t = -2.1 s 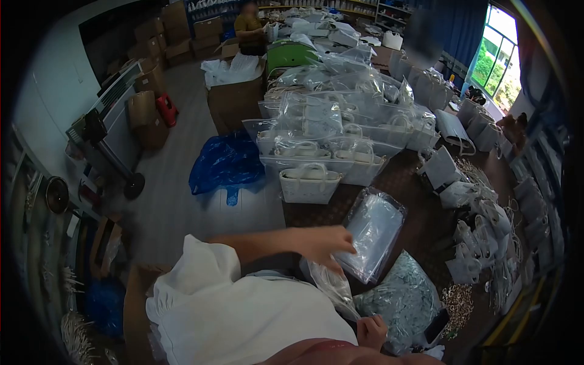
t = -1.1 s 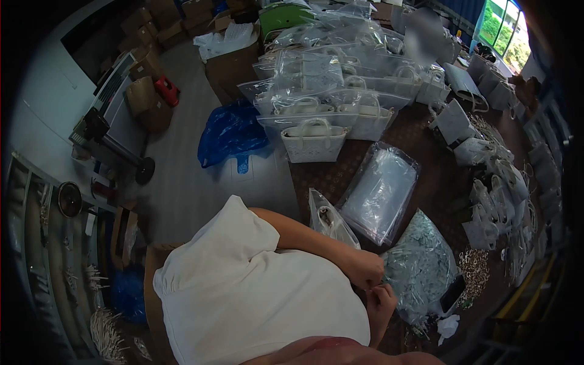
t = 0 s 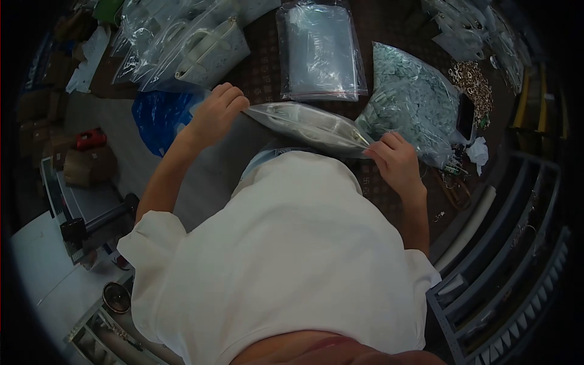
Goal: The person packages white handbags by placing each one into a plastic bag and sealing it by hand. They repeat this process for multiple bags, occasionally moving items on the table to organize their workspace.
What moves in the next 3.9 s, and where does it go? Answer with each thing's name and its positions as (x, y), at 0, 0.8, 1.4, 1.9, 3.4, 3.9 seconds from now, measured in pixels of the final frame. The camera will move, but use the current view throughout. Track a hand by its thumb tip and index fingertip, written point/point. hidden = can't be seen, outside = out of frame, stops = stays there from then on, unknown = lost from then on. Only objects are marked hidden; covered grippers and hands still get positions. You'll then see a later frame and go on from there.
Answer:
white handbag in clear plastic bag: (308, 128) (286, 53) outside outside stops
clear plastic zip bag: hidden hidden hidden (324, 42) (338, 36) (354, 64)
sheaf of clear plastic bags: (320, 51) (320, 51) (320, 51) (324, 43) (388, 60) (380, 60)
left hand: (240, 108)/(244, 105) (261, 50)/(261, 36) outside (325, 97)/(334, 85) outside outside
right hand: (368, 155)/(371, 147) (404, 143)/(398, 143) (370, 121)/(365, 125) (344, 111)/(345, 110) (378, 89)/(376, 74) (383, 79)/(377, 83)

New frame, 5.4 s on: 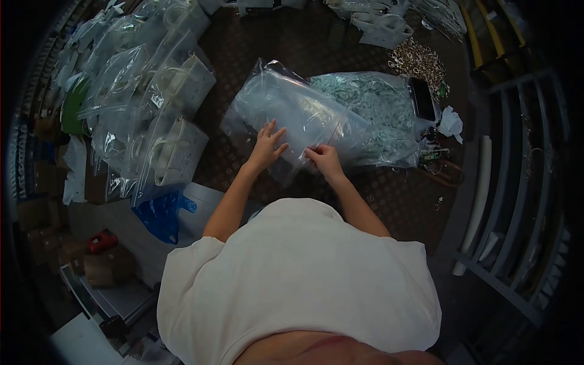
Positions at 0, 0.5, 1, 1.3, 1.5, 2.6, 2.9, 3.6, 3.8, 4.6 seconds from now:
white handbag: (382, 29) (382, 29) (382, 29) (382, 29) (382, 29) (380, 38) (389, 90) (297, 133) (296, 132) (287, 124)
clear plastic zip bag: (278, 119) (288, 128) (282, 130) (289, 129) (302, 136) (279, 108) (276, 109) (269, 108) (273, 114) (272, 122)
left hand: (287, 148)/(284, 131) (300, 158)/(299, 156) (243, 118)/(247, 119) (276, 131)/(273, 128) (265, 128)/(261, 128) (274, 103)/(272, 104) (265, 97)/(264, 98) (246, 143)/(242, 134) (261, 160)/(255, 153) (285, 171)/(284, 156)
right hand: (306, 148)/(307, 152) (298, 150)/(303, 154) (298, 168)/(308, 171) (322, 118)/(328, 118) (338, 113)/(345, 105) (381, 40)/(384, 39) (403, 117)/(401, 112) (316, 151)/(308, 143) (314, 149)/(307, 140) (300, 157)/(297, 150)

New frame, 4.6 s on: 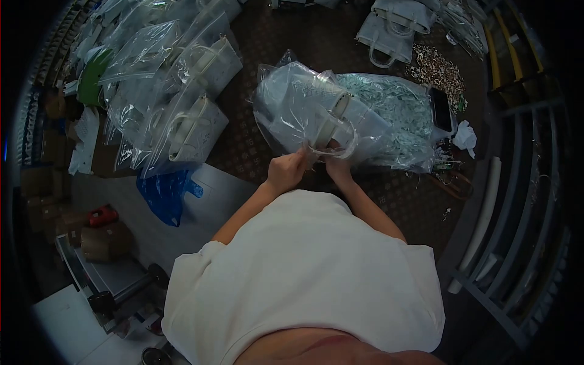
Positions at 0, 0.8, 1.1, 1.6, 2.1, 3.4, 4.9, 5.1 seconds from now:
white handbag: (312, 114) (275, 128) (294, 144) (292, 173) (290, 175) (292, 175) (286, 169) (303, 169)
clear plastic zip bag: (297, 111) (278, 125) (291, 144) (288, 173) (290, 172) (294, 172) (279, 169) (296, 169)
left hand: (305, 159)/(307, 144) (302, 135)/(305, 132) (246, 149)/(255, 153) (228, 175)/(234, 180) (257, 162)/(256, 156) (254, 158)/(254, 154) (212, 177)/(208, 161) (311, 177)/(315, 153)
right hand: (320, 149)/(318, 141) (302, 162)/(300, 155) (328, 139)/(324, 132) (329, 167)/(325, 150) (334, 186)/(329, 163) (339, 165)/(343, 159) (341, 173)/(343, 171) (344, 172)/(345, 171)

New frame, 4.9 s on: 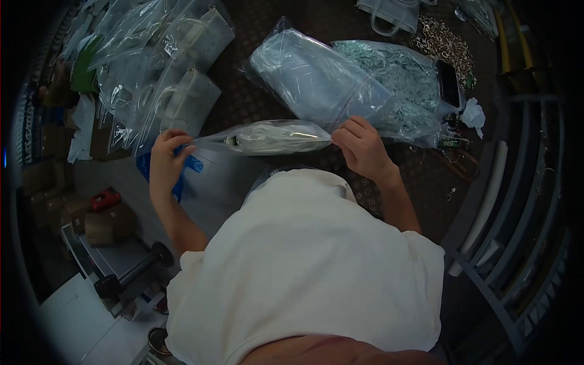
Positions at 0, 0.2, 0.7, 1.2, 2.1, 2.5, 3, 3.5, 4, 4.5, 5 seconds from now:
white handbag: (276, 139) (295, 138) (253, 137) (292, 140) (277, 140) (272, 117) (227, 40) stops
clear plastic zip bag: (269, 139) (288, 138) (242, 136) (287, 138) (275, 138) (270, 113) (221, 34) stops
clear plastic zip bag: hidden hidden hidden hidden hidden hidden (316, 79) (324, 78) (354, 100) (289, 80) (307, 89)
left hand: (198, 150)/(193, 134) (300, 146)/(304, 119) (326, 142)/(329, 139) (276, 136)/(280, 130) (214, 151)/(203, 121) (248, 93)/(248, 80) (204, 33)/(197, 21) (281, 80)/(286, 69) (350, 118)/(351, 87) (248, 77)/(253, 67) (256, 92)/(250, 80)
right hand: (336, 142)/(338, 141) (340, 142)/(341, 140) (340, 141)/(341, 137) (347, 137)/(348, 135) (349, 126)/(350, 124) (361, 119)/(359, 112) (356, 110)/(357, 104) (390, 87)/(393, 91) (396, 66)/(381, 67) (334, 100)/(332, 87) (328, 100)/(326, 108)

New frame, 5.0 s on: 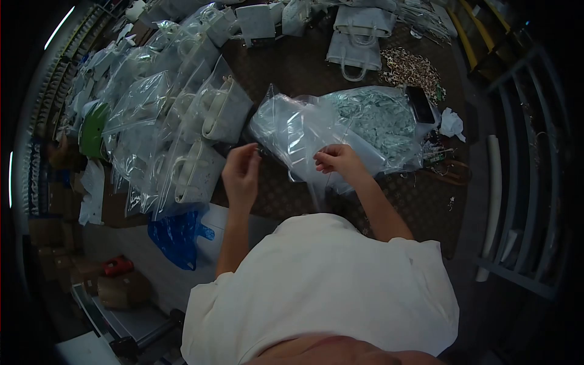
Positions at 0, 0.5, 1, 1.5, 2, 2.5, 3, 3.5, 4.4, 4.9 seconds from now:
white handbag: (364, 20) (364, 20) (364, 20) (364, 20) (364, 20) (358, 18) (349, 68) (327, 157) (299, 167) (291, 154)
clear plastic zip bag: (299, 146) (301, 145) (279, 138) (285, 141) (262, 100) (284, 120) (267, 140) (260, 173) (263, 148) (276, 142)
left hand: (259, 155)/(252, 145) (299, 169)/(301, 162) (235, 131)/(237, 131) (260, 133)/(261, 135) (234, 83)/(236, 85) (294, 121)/(292, 121) (272, 118)/(274, 122) (266, 147)/(268, 151) (278, 148)/(278, 143) (266, 183)/(264, 173)
right hand: (318, 152)/(317, 159) (300, 164)/(307, 166) (309, 153)/(314, 153) (309, 131)/(308, 111) (338, 86)/(340, 80) (352, 27)/(351, 30) (390, 93)/(381, 91) (345, 191)/(351, 171) (329, 172)/(325, 167) (318, 170)/(308, 170)

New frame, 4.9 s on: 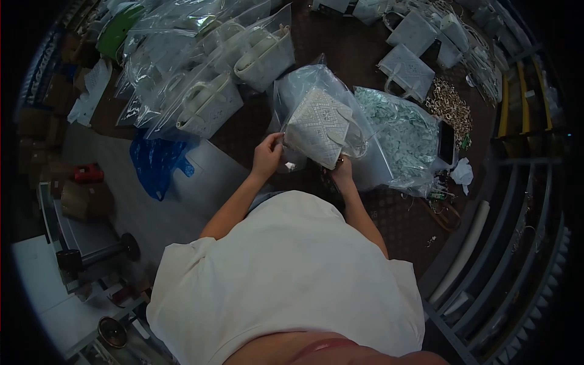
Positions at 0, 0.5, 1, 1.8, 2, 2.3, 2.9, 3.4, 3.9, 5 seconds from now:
white handbag: (318, 128) (318, 132) (316, 129) (320, 128) (316, 126) (343, 125) (336, 117) (276, 137) (268, 171) (270, 171)
clear plastic zip bag: (306, 109) (292, 112) (279, 122) (285, 113) (287, 107) (326, 105) (325, 111) (274, 135) (268, 168) (275, 170)
left hand: (280, 144)/(282, 133) (313, 138)/(318, 130) (311, 124)/(309, 123) (321, 113)/(323, 94) (327, 131)/(341, 120) (306, 140)/(302, 120) (307, 152)/(303, 153) (248, 138)/(252, 134) (244, 160)/(243, 160) (259, 148)/(259, 145)
right hand: (332, 154)/(323, 150) (318, 155)/(314, 148) (317, 169)/(316, 159) (315, 172)/(315, 162) (317, 162)/(317, 151) (327, 159)/(325, 153) (333, 148)/(336, 136) (305, 158)/(297, 139) (301, 168)/(288, 158) (297, 165)/(294, 155)

